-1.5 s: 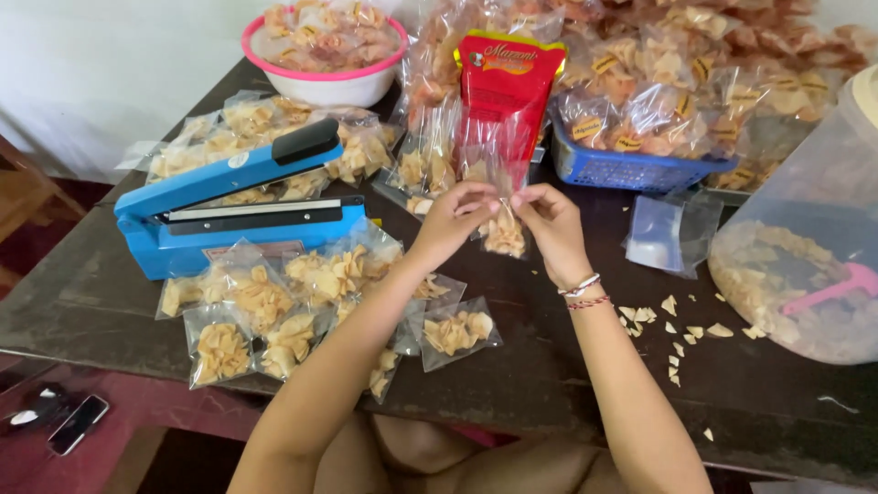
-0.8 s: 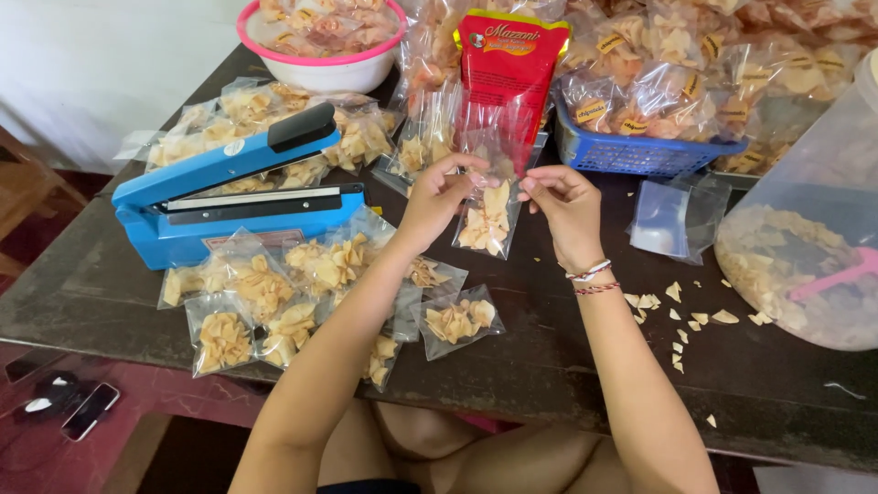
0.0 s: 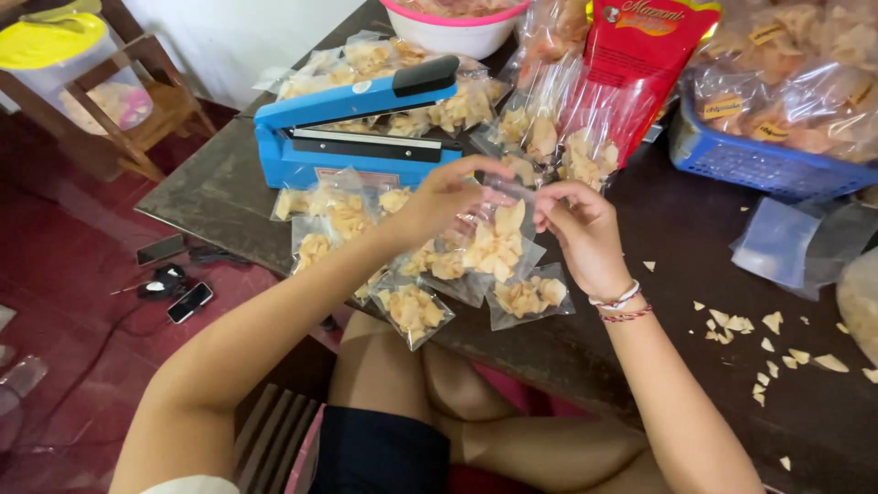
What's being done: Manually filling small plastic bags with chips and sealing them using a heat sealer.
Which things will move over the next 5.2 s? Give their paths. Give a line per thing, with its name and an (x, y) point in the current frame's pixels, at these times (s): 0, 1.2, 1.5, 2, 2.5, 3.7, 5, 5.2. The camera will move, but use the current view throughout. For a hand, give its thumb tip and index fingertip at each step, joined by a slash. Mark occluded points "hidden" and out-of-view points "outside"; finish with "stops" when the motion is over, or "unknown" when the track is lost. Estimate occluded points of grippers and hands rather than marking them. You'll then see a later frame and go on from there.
small clear bag of chips: (497, 239) (470, 244) (465, 241) (385, 179) (383, 173) (386, 182) stops
left hand: (488, 189)/(509, 172) (467, 229)/(446, 206) (462, 224)/(431, 211) (380, 160)/(349, 166) (376, 151)/(341, 165) (377, 156)/(346, 170) stops
right hand: (544, 203)/(542, 194) (510, 215)/(509, 208) (507, 216)/(505, 206) (461, 93)/(465, 73) (416, 64)/(422, 67) (436, 103)/(446, 122) (434, 101)/(448, 121) (434, 101)/(442, 125)

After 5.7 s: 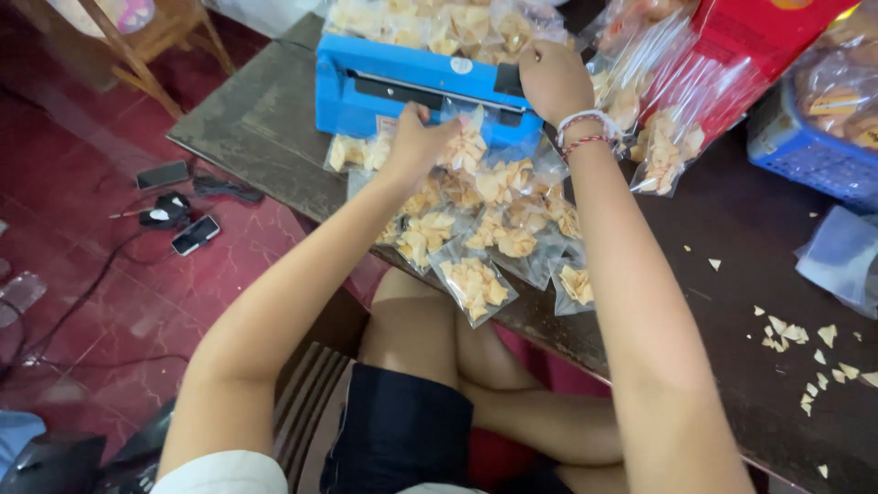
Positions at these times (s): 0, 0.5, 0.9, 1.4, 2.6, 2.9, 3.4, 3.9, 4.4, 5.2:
small clear bag of chips: (464, 141) (463, 144) (470, 129) (571, 147) (571, 151) (573, 152) (587, 153) (600, 144) (633, 187) (621, 195)
left hand: (459, 117)/(423, 121) (460, 113)/(421, 120) (458, 108)/(425, 110) (536, 141)/(487, 135) (529, 140)/(479, 137) (534, 142)/(481, 138) (550, 155)/(498, 146) (551, 159)/(496, 146) (529, 194)/(534, 159) (537, 218)/(540, 187)
right hand: (530, 50)/(542, 79) outside (614, 37)/(611, 14) (583, 104)/(577, 87) (579, 140)/(578, 90) (570, 168)/(573, 110) (641, 63)/(655, 71) (588, 118)/(579, 119) (600, 150)/(590, 131) (575, 142)/(584, 128)

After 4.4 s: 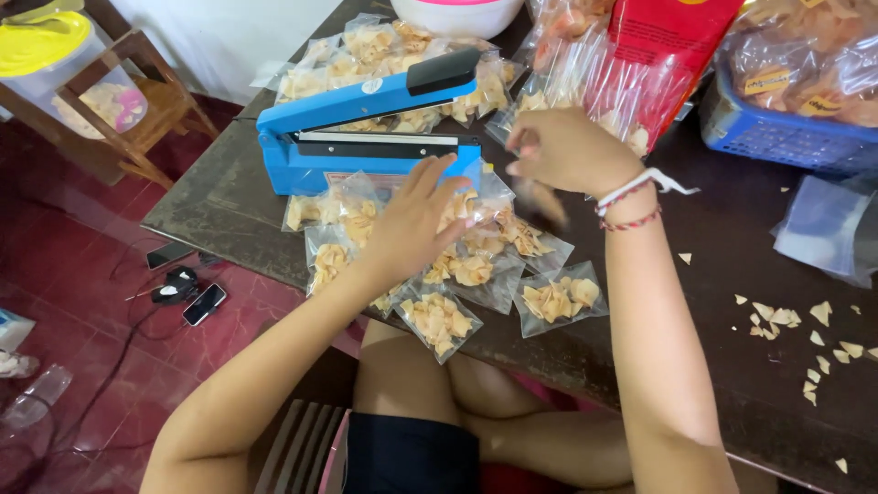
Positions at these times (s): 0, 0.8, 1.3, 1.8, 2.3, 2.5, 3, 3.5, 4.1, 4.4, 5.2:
small clear bag of chips: (565, 93) (564, 114) (578, 125) (439, 150) (437, 138) (419, 133) (418, 144) (422, 121) (432, 124) (433, 119) (411, 130)
left hand: (468, 221)/(465, 187) (482, 241)/(480, 212) (470, 202)/(476, 191) (440, 166)/(440, 136) (453, 174)/(434, 120) (440, 167)/(417, 111) (442, 171)/(429, 126) (439, 151)/(425, 108) (435, 151)/(436, 136) (431, 149)/(439, 132) (432, 160)/(416, 152)
right hand: (524, 167)/(514, 151) (522, 159)/(528, 145) (595, 105)/(596, 98) (463, 159)/(468, 136) (445, 160)/(450, 116) (431, 158)/(440, 112) (439, 153)/(439, 130) (439, 120)/(447, 106) (425, 152)/(432, 118) (435, 141)/(453, 116) (436, 141)/(445, 91)

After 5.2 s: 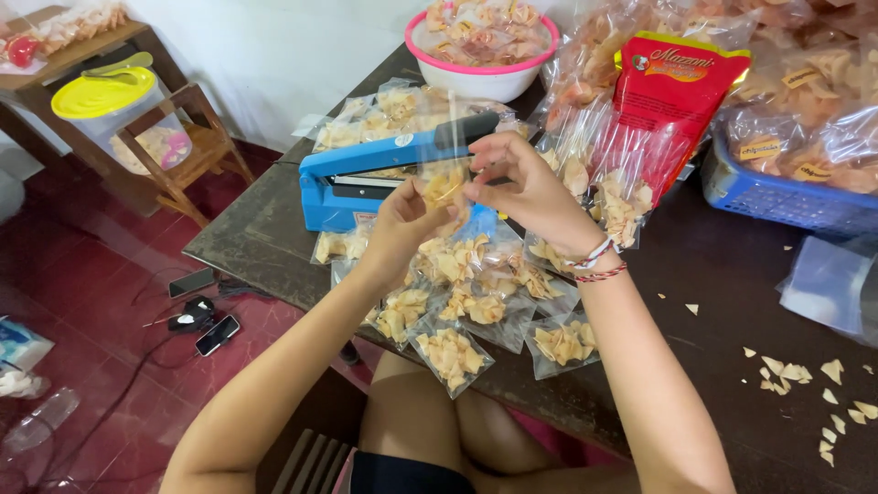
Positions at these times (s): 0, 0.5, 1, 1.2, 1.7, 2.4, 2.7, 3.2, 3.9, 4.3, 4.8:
small clear bag of chips: (443, 178) (451, 191) (455, 188) (461, 193) (463, 200) (464, 219) (460, 228) (460, 232) (453, 236) stops
left hand: (458, 205)/(444, 197) (449, 201)/(453, 167) (461, 200)/(448, 190) (457, 202)/(449, 175) (445, 199)/(447, 188) (448, 198)/(452, 193) (441, 190)/(450, 179) (424, 191)/(442, 183) (450, 203)/(446, 173) (444, 194)/(447, 188) (448, 193)/(449, 189)
right hand: (463, 188)/(473, 147) (460, 201)/(464, 165) (464, 194)/(469, 177) (469, 196)/(477, 180) (471, 195)/(479, 187) (476, 188)/(481, 178) (475, 194)/(477, 181) (484, 188)/(468, 180) (459, 197)/(456, 189) (452, 202)/(451, 193) (461, 198)/(458, 193)

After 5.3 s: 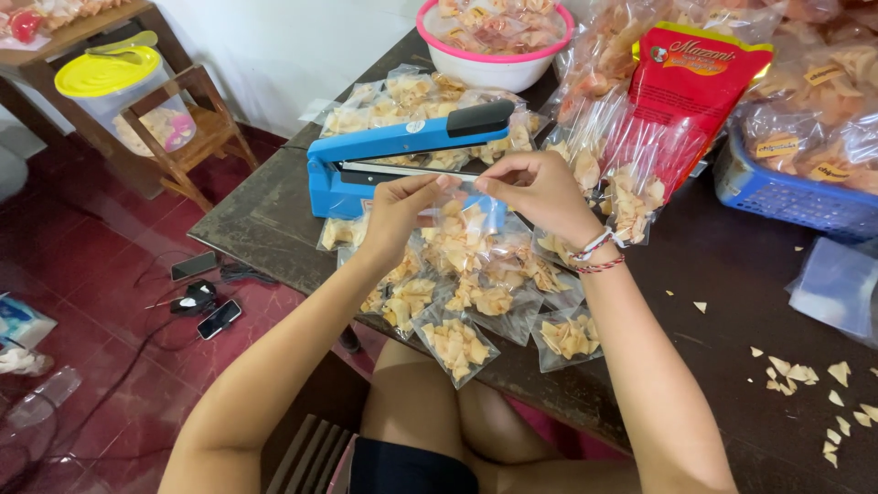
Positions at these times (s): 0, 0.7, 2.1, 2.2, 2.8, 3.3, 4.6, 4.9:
small clear bag of chips: (462, 222) (470, 203) (435, 200) stops
left hand: (449, 177)/(454, 173) (451, 195)/(447, 163) (424, 192)/(396, 194) (424, 192)/(395, 195) (419, 193)/(392, 196) (418, 194)/(399, 200) stops
right hand: (480, 184)/(475, 177) (494, 169)/(490, 165) (480, 117)/(484, 113) (480, 113)/(484, 110) (478, 128)/(473, 140) (490, 129)/(485, 148) (492, 130)/(485, 148) (494, 136)/(497, 152)

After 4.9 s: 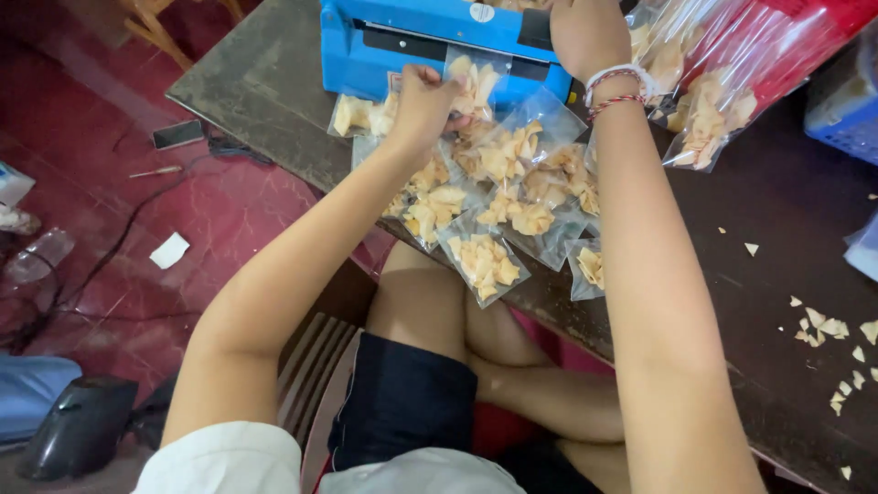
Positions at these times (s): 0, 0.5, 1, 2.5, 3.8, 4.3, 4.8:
small clear bag of chips: (472, 88) (472, 91) (473, 82) (587, 115) (590, 126) (635, 155) (631, 169)
small clear bag of chips: (483, 263) (483, 263) (483, 263) (483, 263) (483, 263) (483, 263) (507, 260)
left hand: (456, 79)/(434, 84) (456, 78)/(433, 81) (458, 65)/(431, 71) (573, 120)/(540, 111) (571, 128)/(545, 118) (569, 152)/(568, 123) (507, 309)/(471, 292)
right hand: (563, 6)/(561, 31) outside outside (639, 74)/(638, 76) (669, 117)/(643, 107) (675, 109)/(653, 119) (778, 72)/(764, 107)

